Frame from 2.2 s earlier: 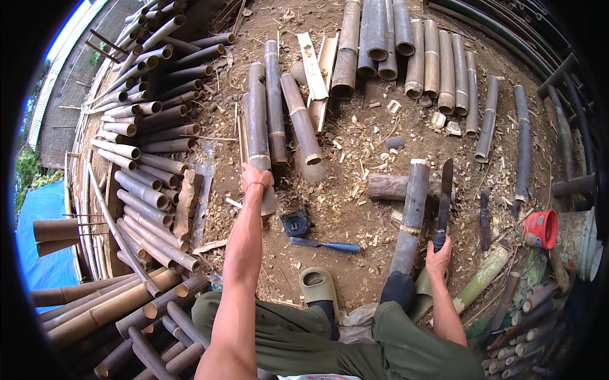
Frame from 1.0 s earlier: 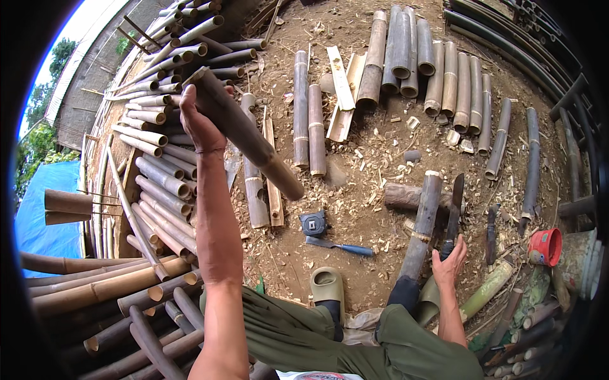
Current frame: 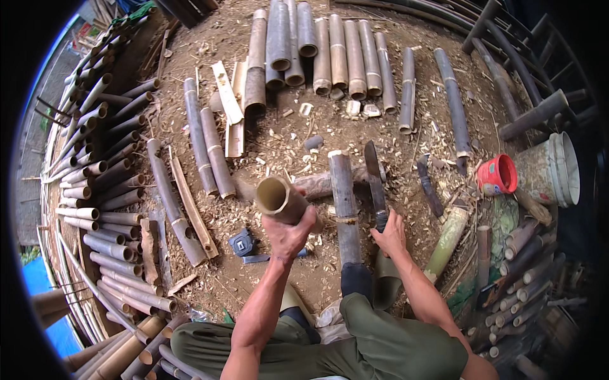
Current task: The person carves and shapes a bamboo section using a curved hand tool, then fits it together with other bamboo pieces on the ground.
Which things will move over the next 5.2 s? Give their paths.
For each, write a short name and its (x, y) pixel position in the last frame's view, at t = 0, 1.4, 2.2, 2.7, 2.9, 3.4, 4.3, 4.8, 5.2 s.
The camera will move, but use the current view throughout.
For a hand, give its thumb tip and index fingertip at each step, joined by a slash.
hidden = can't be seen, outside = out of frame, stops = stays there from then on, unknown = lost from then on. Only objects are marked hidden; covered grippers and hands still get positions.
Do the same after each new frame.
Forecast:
short brown bamboo tube: (285, 202) (302, 242) (190, 180) stops
machete with wrapped wooden handle: (377, 190) (392, 229) (406, 206) (283, 149) (274, 147) (305, 192) (302, 197) (299, 199) (298, 200)
green bamboo mallet: (447, 243) (447, 243) (447, 243) (447, 243) (442, 253) (471, 189) (401, 144) (408, 118) (406, 118)
left hand: (312, 207)/(280, 184) (329, 251)/(281, 216) (198, 183)/(175, 175) (294, 175)/(291, 178) (277, 178)/(276, 175) (293, 202)/(270, 203) (289, 208)/(267, 208) (290, 209)/(272, 209) (291, 208)/(274, 210)
right hand: (374, 228)/(392, 207) (412, 230)/(415, 225) (420, 248)/(430, 212) (423, 250)/(454, 237) (423, 269)/(448, 265) (465, 240)/(472, 217) (416, 220)/(426, 168) (405, 173)/(421, 130) (411, 161)/(422, 120)

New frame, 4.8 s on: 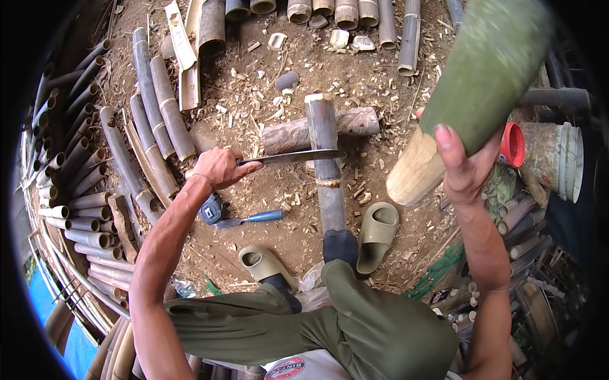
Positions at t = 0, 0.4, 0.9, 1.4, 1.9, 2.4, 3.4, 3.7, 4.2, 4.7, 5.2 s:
machete with wrapped wooden handle: (268, 160) (268, 159) (270, 159) (269, 150) (285, 199) (279, 201) (276, 192) (277, 189) (275, 188) (280, 184) (276, 181)
green bamboo mallet: (476, 85) (467, 80) (466, 85) (384, 120) (412, 225) (412, 219) (375, 249) (384, 246) (362, 276) (363, 311) (388, 231)
left hand: (261, 165)/(240, 163) (262, 163)/(244, 163) (265, 165)/(248, 163) (268, 153)/(232, 151) (263, 207)/(255, 199) (257, 212)/(250, 206) (254, 199)/(250, 193) (252, 198)/(249, 192) (252, 195)/(247, 193) (254, 194)/(249, 190) (250, 189)/(249, 181)
right hand: (422, 143)/(451, 85) (434, 130)/(454, 70) (409, 151)/(444, 95) (428, 164)/(442, 107) (430, 206)/(441, 157) (430, 207)/(440, 156) (400, 223)/(373, 191) (398, 220)/(379, 196) (390, 248)/(369, 222) (387, 251)/(367, 246) (415, 211)/(398, 179)

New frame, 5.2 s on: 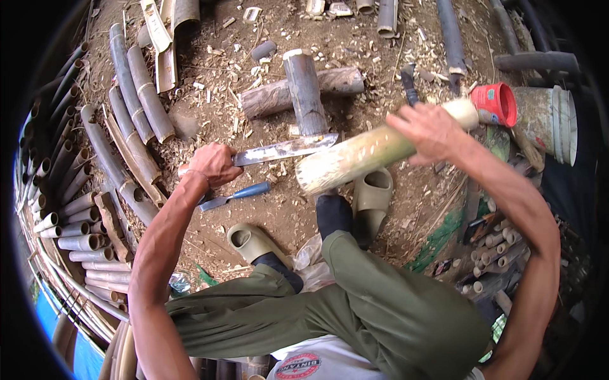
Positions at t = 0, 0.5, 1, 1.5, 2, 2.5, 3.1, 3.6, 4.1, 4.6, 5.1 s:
machete with wrapped wooden handle: (259, 154) (257, 152) (265, 147) (261, 144) (255, 154) (250, 113) (250, 115) (255, 117) (250, 124) (262, 164) (255, 147)
green bamboo mallet: (383, 145) (343, 223) (363, 251) (385, 147) (376, 214) (465, 115) (376, 68) (391, 68) (337, 121) (417, 74) (350, 185)
left hand: (232, 164)/(231, 158) (233, 165)/(234, 159) (237, 159)/(234, 155) (239, 156)/(231, 152) (244, 159)/(229, 158) (237, 119)/(211, 127) (237, 120)/(214, 127) (243, 125)/(220, 132) (243, 131)/(219, 138) (240, 177)/(232, 164) (226, 158)/(222, 153)
right hand: (409, 170)/(387, 136) (391, 215)/(366, 181) (390, 206)/(367, 182) (412, 164)/(398, 127) (408, 251)/(410, 204) (456, 198)/(456, 133) (370, 116)/(397, 52) (366, 122)/(393, 56) (365, 149)/(353, 90) (412, 122)/(435, 59) (381, 163)/(356, 126)

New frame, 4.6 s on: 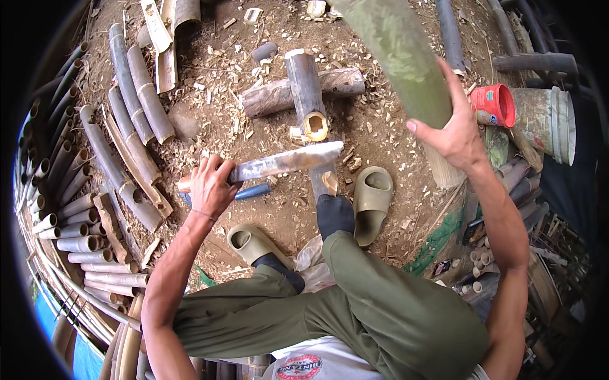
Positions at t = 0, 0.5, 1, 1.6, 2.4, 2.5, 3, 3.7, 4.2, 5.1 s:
machete with wrapped wooden handle: (261, 167) (253, 150) (249, 145) (219, 98) stops
green bamboo mallet: (414, 76) (349, 187) (356, 149) (417, 183) (418, 206) (439, 203) (489, 194) (462, 188) (468, 183) (498, 190)
blue-handled chisel: (240, 195) (240, 195) (240, 195) (240, 195) (346, 141) (374, 171) (372, 164) (368, 154) (364, 156) (398, 171)
left hand: (238, 181)/(231, 168) (225, 162)/(220, 156) (232, 154)/(222, 152) (246, 146)/(240, 128) (346, 136)/(339, 118) (410, 180)/(393, 181) (404, 161)/(391, 168) (406, 147)/(388, 158) (398, 149)/(382, 160) (435, 169)/(418, 176)
right hand: (410, 124)/(431, 61) (379, 164)/(354, 129) (385, 164)/(366, 124) (408, 206)/(428, 184) (410, 228)/(430, 205) (424, 247)/(436, 219) (464, 257)/(456, 221) (429, 254)/(456, 217) (431, 270)/(454, 222) (456, 240)/(457, 200)

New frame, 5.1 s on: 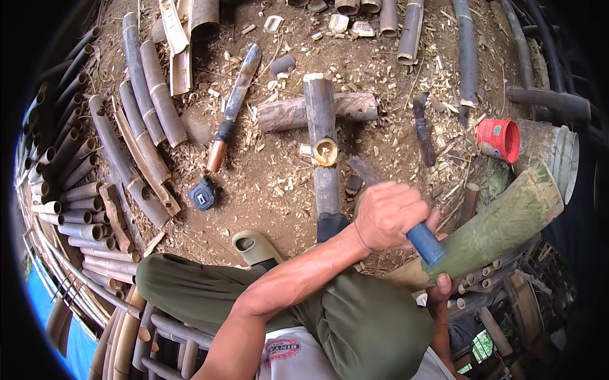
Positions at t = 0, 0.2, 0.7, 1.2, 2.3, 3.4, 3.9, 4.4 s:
green bamboo mallet: (485, 234) (479, 229) (488, 231) (496, 238) (414, 255) (503, 165) (529, 134) (540, 83)
blue-handled chisel: (397, 211) (371, 206) (369, 206) (369, 202) (364, 208) (304, 126) (312, 128) (334, 125)
left hand: (430, 213)/(414, 218) (401, 210)/(385, 214) (397, 212)/(386, 212) (392, 213)/(392, 208) (376, 226)/(372, 214) (330, 103)/(322, 120) (335, 104)/(328, 126) (353, 108)/(349, 122)
right hand: (438, 273)/(448, 234) (441, 275)/(443, 240) (446, 284)/(450, 240) (445, 298)/(452, 245) (380, 316)/(405, 275) (475, 247)/(464, 185) (517, 187)/(500, 102) unknown

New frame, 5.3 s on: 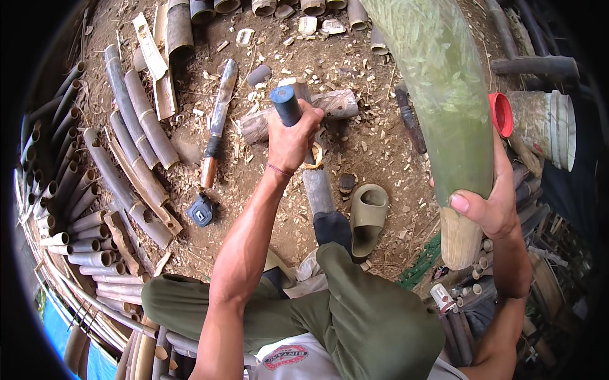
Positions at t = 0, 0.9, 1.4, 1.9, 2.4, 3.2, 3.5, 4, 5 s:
green bamboo mallet: (449, 114) (493, 30) (466, 93) (458, 112) (428, 98) (415, 82) (432, 95) (445, 111) (421, 77)
blue-handled chisel: (294, 122) (306, 130) (263, 94) (321, 116) (320, 116) (320, 125) (270, 94) (319, 126) (301, 128)
left hand: (320, 110)/(308, 123) (332, 122)/(330, 126) (285, 63)/(276, 84) (348, 106)/(338, 119) (345, 107)/(336, 119) (343, 118)/(337, 126) (285, 64)/(278, 83) (348, 122)/(336, 130) (330, 114)/(321, 128)
right hand: (457, 194)/(461, 107) (438, 117)/outside (468, 173)/(470, 70) (466, 164)/(467, 99) (427, 149)/(426, 70) (415, 142)/(408, 70) (447, 146)/(432, 85) (465, 151)/(451, 103) (422, 134)/(429, 48)

